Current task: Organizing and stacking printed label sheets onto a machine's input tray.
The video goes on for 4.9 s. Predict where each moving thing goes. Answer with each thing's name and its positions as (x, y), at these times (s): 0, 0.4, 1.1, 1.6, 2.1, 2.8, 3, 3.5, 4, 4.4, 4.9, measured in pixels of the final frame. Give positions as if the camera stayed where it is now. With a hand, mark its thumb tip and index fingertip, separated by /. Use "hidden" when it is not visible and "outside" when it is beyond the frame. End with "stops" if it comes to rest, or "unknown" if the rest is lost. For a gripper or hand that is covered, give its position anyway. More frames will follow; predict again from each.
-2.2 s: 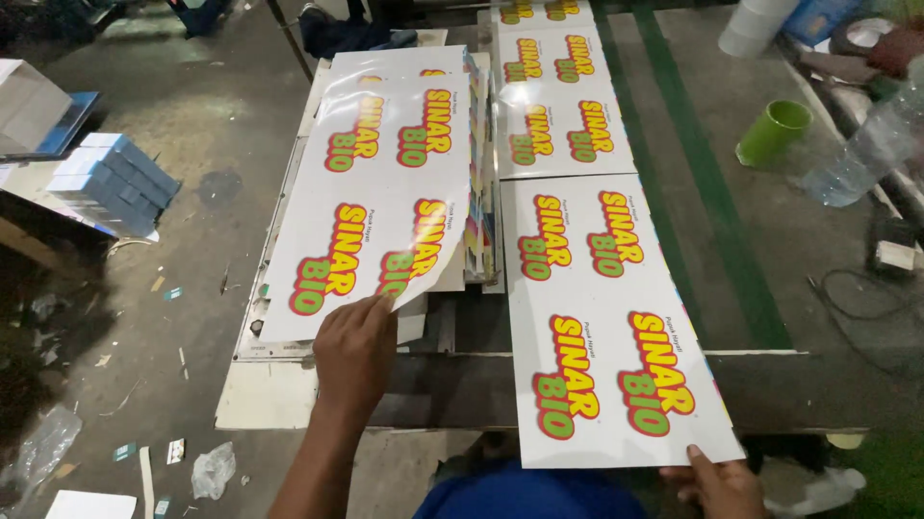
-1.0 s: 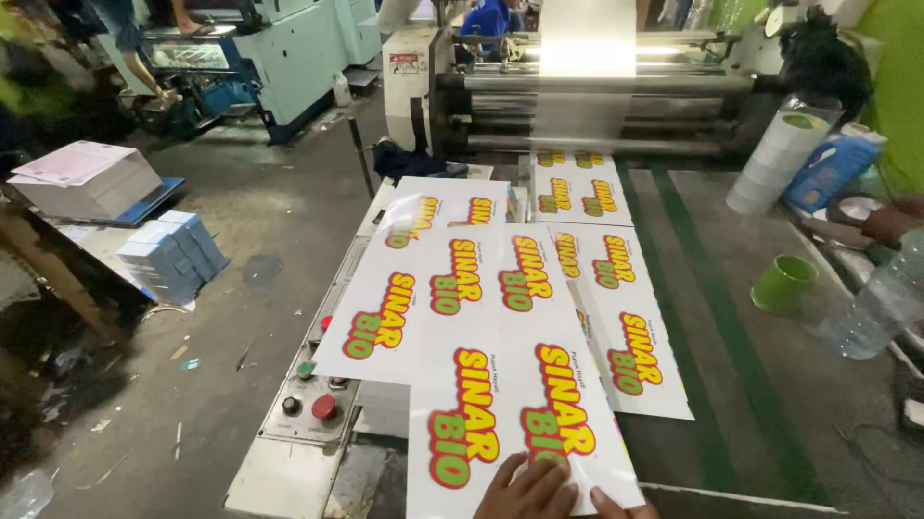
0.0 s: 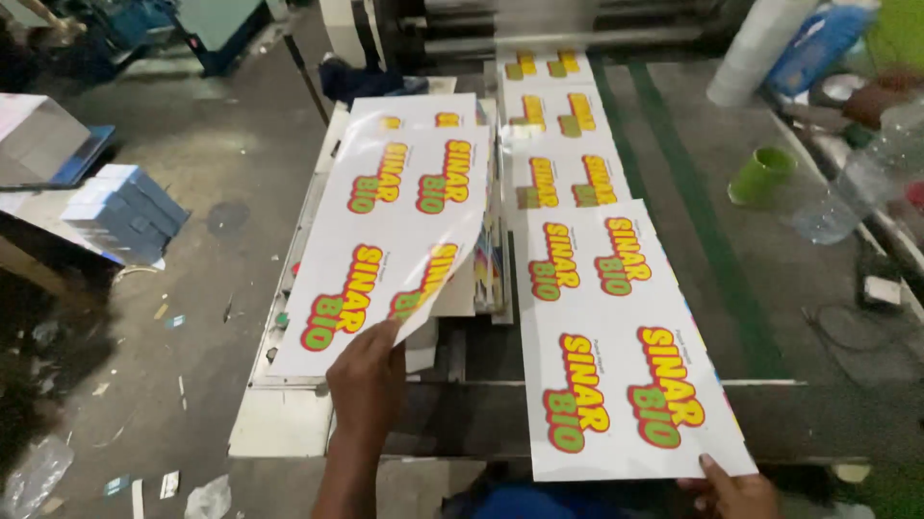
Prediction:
SINAR BIO label sheet: (612, 329) (608, 327) (592, 92) (592, 92) (592, 92) (592, 92) (592, 92) (592, 92) (592, 92) (592, 92) hidden
SINAR BIO label sheet: (396, 234) (411, 249) (446, 252) (519, 254) (572, 276) (599, 308) (595, 298) (586, 254) (573, 110) stops
SINAR BIO label sheet: hidden hidden (400, 194) (400, 194) (400, 194) (423, 203) (417, 213) (415, 222) (483, 257) (518, 284) (593, 294)
SINAR BIO label sheet: hidden hidden hidden hidden hidden hidden hidden hidden (389, 196) (389, 196) (422, 188)
left hand: (398, 345)/(398, 320) (403, 356)/(404, 331) (452, 387)/(461, 350) (557, 421)/(549, 372) (447, 344)/(419, 305) (434, 332)/(429, 317) (434, 340)/(430, 324) (443, 347)/(438, 332) (551, 391)/(547, 372) (468, 339)/(456, 314) (421, 338)/(414, 318)
right hand: (706, 467)/(707, 452) (686, 453)/(681, 442) (644, 409)/(637, 397) (570, 396)/(559, 387) (641, 414)/(632, 409) (680, 443)/(672, 437) (673, 433)/(668, 424) (663, 365)/(658, 361) (575, 403)/(559, 387) (623, 398)/(612, 393) (688, 433)/(682, 424)

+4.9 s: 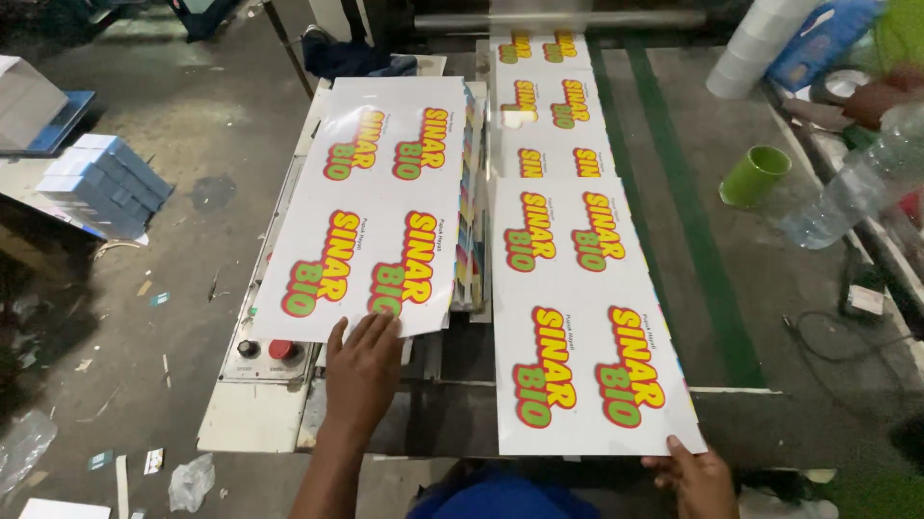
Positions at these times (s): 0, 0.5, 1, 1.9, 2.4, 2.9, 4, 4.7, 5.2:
SINAR BIO label sheet: (577, 303) (581, 320) (568, 271) (568, 191) (568, 191) (568, 191) (568, 191) (568, 191) hidden
SINAR BIO label sheet: (378, 205) (396, 219) (384, 265) (519, 300) (595, 331) (588, 332) (535, 153) stops
SINAR BIO label sheet: hidden hidden hidden (363, 208) (385, 223) (382, 247) (426, 323) (562, 311) (584, 327)
SINAR BIO label sheet: hidden hidden hidden hidden hidden hidden (317, 249) (317, 249) (383, 227)
left hand: (398, 341)/(392, 320) (406, 340)/(401, 327) (427, 361)/(422, 350) (444, 340)/(426, 311) (405, 351)/(406, 326) (417, 356)/(408, 350) (535, 447)/(536, 413) (434, 396)/(411, 338) (403, 356)/(400, 342)
right hand: (670, 440)/(665, 429) (669, 458)/(668, 445) (653, 387)/(660, 380) (609, 423)/(601, 417) (671, 461)/(669, 452) (661, 460)/(660, 453) (554, 431)/(538, 417) (661, 436)/(659, 426) (673, 450)/(675, 440)

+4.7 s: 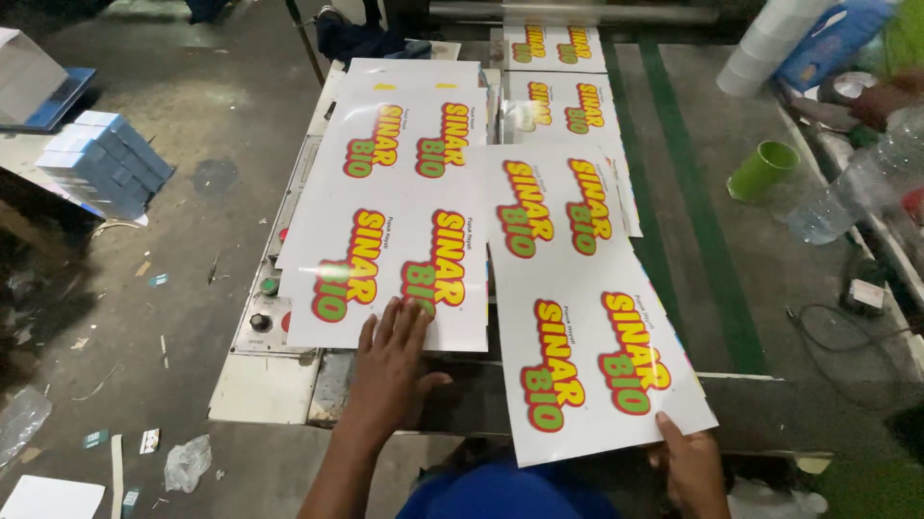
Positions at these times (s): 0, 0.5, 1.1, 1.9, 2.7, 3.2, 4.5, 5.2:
SINAR BIO label sheet: (577, 288) (598, 305) (588, 275) (565, 182) (551, 89) stops
SINAR BIO label sheet: (397, 205) (400, 200) (404, 202) (383, 197) (356, 175) (443, 235) (580, 164) (636, 50)
SINAR BIO label sheet: hidden hidden hidden hidden hidden (322, 219) (390, 193) (389, 180)
left hand: (445, 371)/(424, 313) (416, 329)/(414, 315) (423, 327)/(418, 321) (399, 325)/(395, 314) (406, 310)/(404, 298) (533, 375)/(531, 355) (412, 331)/(415, 315) (370, 263)/(359, 258)
right hand: (661, 417)/(659, 408) (672, 431)/(673, 421) (647, 397)/(645, 390) (617, 272)/(613, 270) (561, 283)/(555, 271) (552, 348)/(541, 339) (606, 262)/(599, 258) (550, 344)/(539, 333)

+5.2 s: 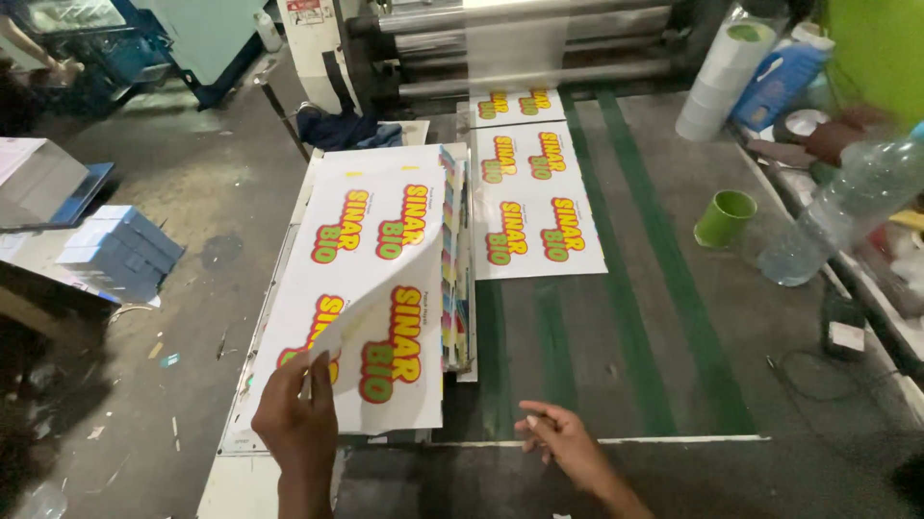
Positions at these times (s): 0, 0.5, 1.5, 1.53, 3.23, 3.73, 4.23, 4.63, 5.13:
SINAR BIO label sheet: (355, 271) (422, 294) (554, 285) (552, 280) (508, 126) (508, 126) (508, 126) (508, 126) hidden
SINAR BIO label sheet: (397, 332) (397, 332) (386, 261) (386, 259) hidden (510, 296) (511, 239) (435, 185) (435, 185)
yellow-only printed sheet: hidden (284, 342) (284, 342) (284, 342) (284, 342) (324, 258) (333, 263) (350, 279) (461, 300)
left hand: (333, 361)/(323, 358) (507, 425)/(506, 397) (395, 404)/(401, 381) (395, 399)/(399, 379) (420, 413)/(404, 365) (382, 397)/(380, 382) (369, 391)/(365, 379) (455, 399)/(451, 389) (440, 391)/(437, 376)
right hand: (536, 415)/(526, 402) (523, 394)/(508, 402) (620, 376)/(615, 372) (615, 369)/(611, 364) unknown

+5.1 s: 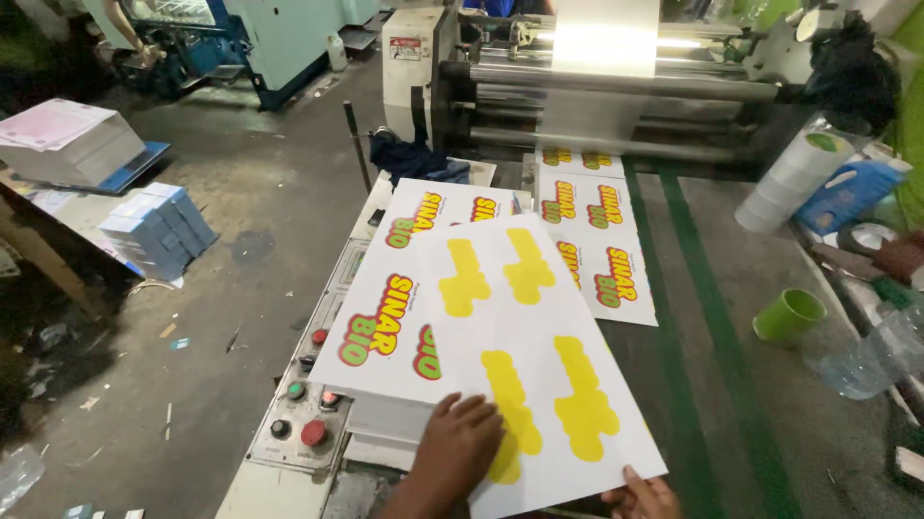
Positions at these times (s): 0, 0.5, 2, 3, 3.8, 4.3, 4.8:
yellow-only printed sheet: (525, 349) (609, 383) (665, 201) stops
SINAR BIO label sheet: (397, 285) (397, 285) (554, 323) (669, 379) (649, 184) stops
SINAR BIO label sheet: hidden hidden (402, 291) (467, 283) (474, 282) (526, 330) (570, 355)
left hand: (501, 439)/(499, 423) (431, 431)/(431, 407) (553, 485)/(552, 462) (437, 409)/(439, 398) (444, 403)/(443, 394) (558, 491)/(552, 473) (469, 417)/(465, 391)
right hand: (628, 470)/(621, 468) outside (552, 474)/(539, 464) outside (636, 480)/(627, 470) (558, 478)/(543, 472) (641, 499)/(630, 495)

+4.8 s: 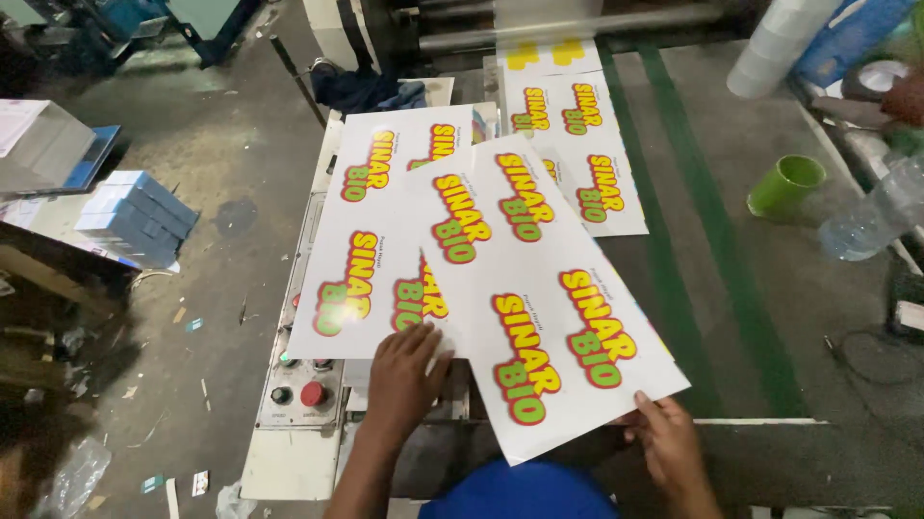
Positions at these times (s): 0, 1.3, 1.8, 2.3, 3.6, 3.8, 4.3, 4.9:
SINAR BIO label sheet: (527, 283) (584, 241) (559, 76) stops
SINAR BIO label sheet: (375, 231) (388, 233) (442, 263) (502, 277) (593, 258) (589, 219) stops
SINAR BIO label sheet: hidden hidden (358, 231) (358, 231) (395, 236) (390, 235) (449, 279) (498, 293)
left hand: (449, 358)/(440, 334) (391, 339)/(386, 330) (533, 389)/(525, 380) (527, 401)/(522, 374) (426, 358)/(423, 350) (415, 358)/(410, 349) (542, 409)/(537, 398) (487, 375)/(482, 354)
right hand: (640, 398)/(630, 395) (640, 354)/(635, 348) (565, 395)/(553, 379) (600, 391)/(591, 394) (635, 363)/(630, 360) (641, 369)/(639, 359) (553, 411)/(540, 392) (610, 394)/(600, 396)

